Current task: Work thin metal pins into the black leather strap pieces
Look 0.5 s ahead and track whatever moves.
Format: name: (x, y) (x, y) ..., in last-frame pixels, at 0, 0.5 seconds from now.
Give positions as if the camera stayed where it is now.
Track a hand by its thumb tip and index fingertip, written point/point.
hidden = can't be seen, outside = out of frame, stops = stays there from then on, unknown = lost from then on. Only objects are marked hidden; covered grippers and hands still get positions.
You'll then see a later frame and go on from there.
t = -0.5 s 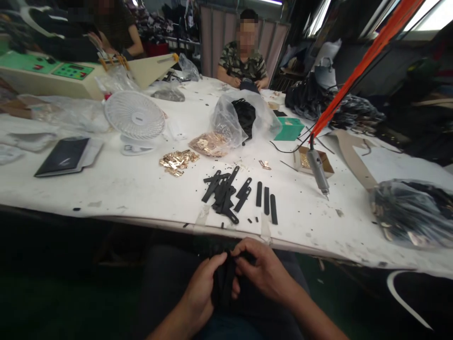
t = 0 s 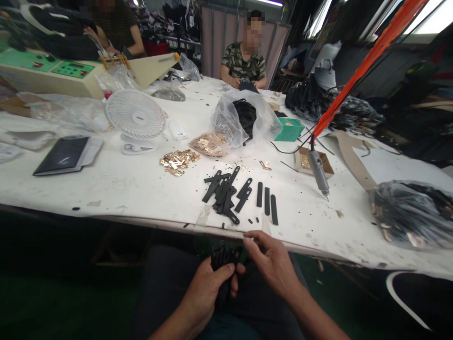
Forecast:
left hand: (235, 262)/(240, 269) (236, 266)/(237, 255)
right hand: (249, 239)/(245, 239) (274, 207)/(274, 199)

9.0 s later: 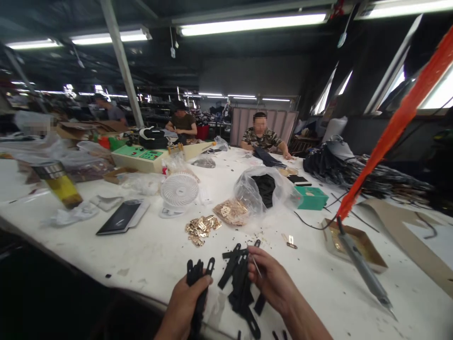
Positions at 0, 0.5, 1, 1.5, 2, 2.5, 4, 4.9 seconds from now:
bundle of black leather straps: (198, 288) (196, 287) (193, 300) (179, 311) (174, 334) (174, 338) (180, 338) outside
thin metal pin: (256, 266) (222, 248) (216, 259) (207, 279) (206, 297) (205, 301) (207, 302) (215, 291)
left hand: (212, 276)/(208, 280) (209, 273)/(205, 275) (208, 292)/(210, 287) (194, 300)/(192, 306) (190, 316)/(186, 329) (188, 316)/(187, 330) (196, 318)/(192, 314) (194, 324)/(191, 336)
right hand: (253, 256)/(249, 248) (218, 250)/(212, 260) (211, 264)/(211, 275) (199, 282)/(201, 286) (198, 301)/(197, 307) (197, 306)/(195, 311) (199, 299)/(199, 312) (206, 286)/(211, 301)

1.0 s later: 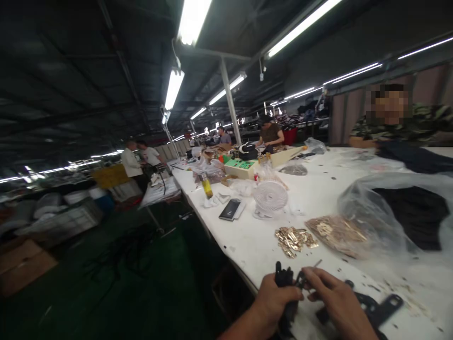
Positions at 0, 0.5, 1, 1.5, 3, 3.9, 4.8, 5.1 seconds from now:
bundle of black leather straps: (287, 293) (274, 293) (271, 308) (271, 311) (276, 316) stops
thin metal pin: (312, 269) (301, 283) (301, 299) (299, 302) (302, 305) (312, 300) (308, 294) (307, 296)
left hand: (303, 296)/(305, 293) (288, 294)/(286, 298) (285, 304)/(281, 313) (282, 303)/(282, 314) (291, 311)/(287, 306) (289, 315)/(286, 323) (293, 318)/(289, 309) (291, 317)/(288, 313)
right hand: (306, 271)/(305, 282) (293, 280)/(294, 286) (292, 296)/(291, 301) (291, 300)/(290, 303) (293, 296)/(293, 308) (301, 289)/(306, 307) (298, 286)/(298, 297) (302, 285)/(300, 296)

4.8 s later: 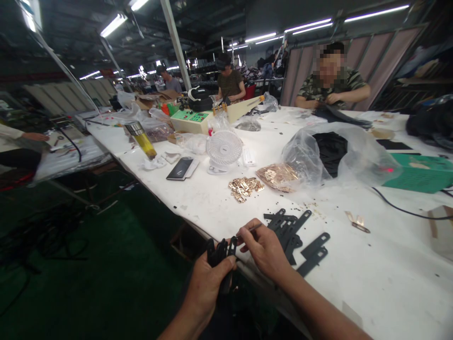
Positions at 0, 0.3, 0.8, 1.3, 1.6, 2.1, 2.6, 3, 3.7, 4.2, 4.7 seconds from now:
bundle of black leather straps: (222, 260) (222, 260) (243, 235) (242, 227) stops
thin metal pin: (249, 232) (249, 234) (272, 212) (272, 208) (269, 209) (267, 209) (272, 209) (284, 205) (265, 215) stops
left hand: (235, 256)/(232, 248) (234, 255)/(232, 252) (258, 230)/(251, 230) (253, 219)/(250, 225) (253, 220)/(253, 222) (255, 221)/(252, 219) (257, 225)/(253, 227) (254, 222)/(251, 227) (252, 221)/(249, 222) stops
right hand: (241, 229)/(241, 237) (245, 227)/(243, 236) (268, 207)/(265, 217) (268, 203)/(265, 212) (264, 205)/(262, 212) (260, 208)/(258, 215) (263, 206)/(257, 209) (270, 202)/(264, 207) (256, 214)/(254, 222) stops

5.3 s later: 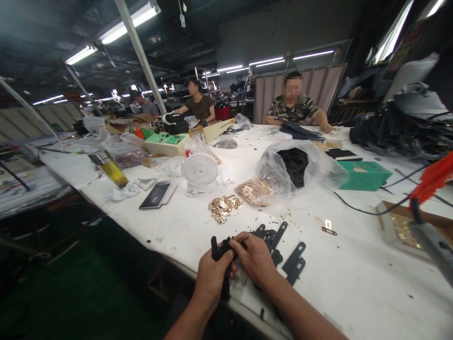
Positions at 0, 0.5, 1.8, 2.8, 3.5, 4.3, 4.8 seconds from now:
thin metal pin: (241, 241) (244, 237) (240, 240) hidden (219, 244) (224, 240) (248, 223)
left hand: (234, 249)/(232, 245) (234, 248)/(232, 247) (233, 246)/(233, 252) (230, 249)/(229, 249) (232, 254)/(233, 265) (235, 247)/(232, 256) (241, 248)/(235, 253)
right hand: (233, 241)/(232, 246) (237, 238)/(235, 241) (233, 242)/(230, 247) (232, 247)/(225, 253) (237, 253)/(236, 258) (235, 245)/(231, 242) (246, 230)/(249, 241)

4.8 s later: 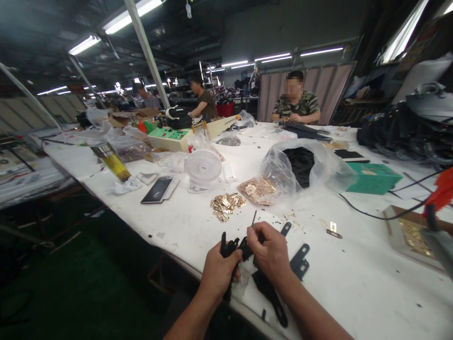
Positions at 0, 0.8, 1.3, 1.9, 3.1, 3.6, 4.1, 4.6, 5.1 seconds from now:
thin metal pin: (253, 222) (251, 224) (247, 232) (245, 235) (252, 226) (248, 238) (245, 240) (250, 237) (252, 231)
left hand: (244, 248)/(238, 252) (239, 246)/(239, 245) (237, 246)/(237, 241) (233, 245)/(233, 241) (240, 247)/(239, 248) (238, 245)/(237, 244) (238, 245)/(236, 240) (241, 245)/(240, 246) (242, 246)/(242, 249)
right hand: (250, 230)/(253, 241) (247, 226)/(248, 233) (243, 233)/(246, 238) (241, 235)/(243, 238) (247, 230)/(246, 232) (242, 236)/(243, 242) (238, 239)/(244, 247) (242, 235)/(246, 244) (245, 232)/(247, 240)

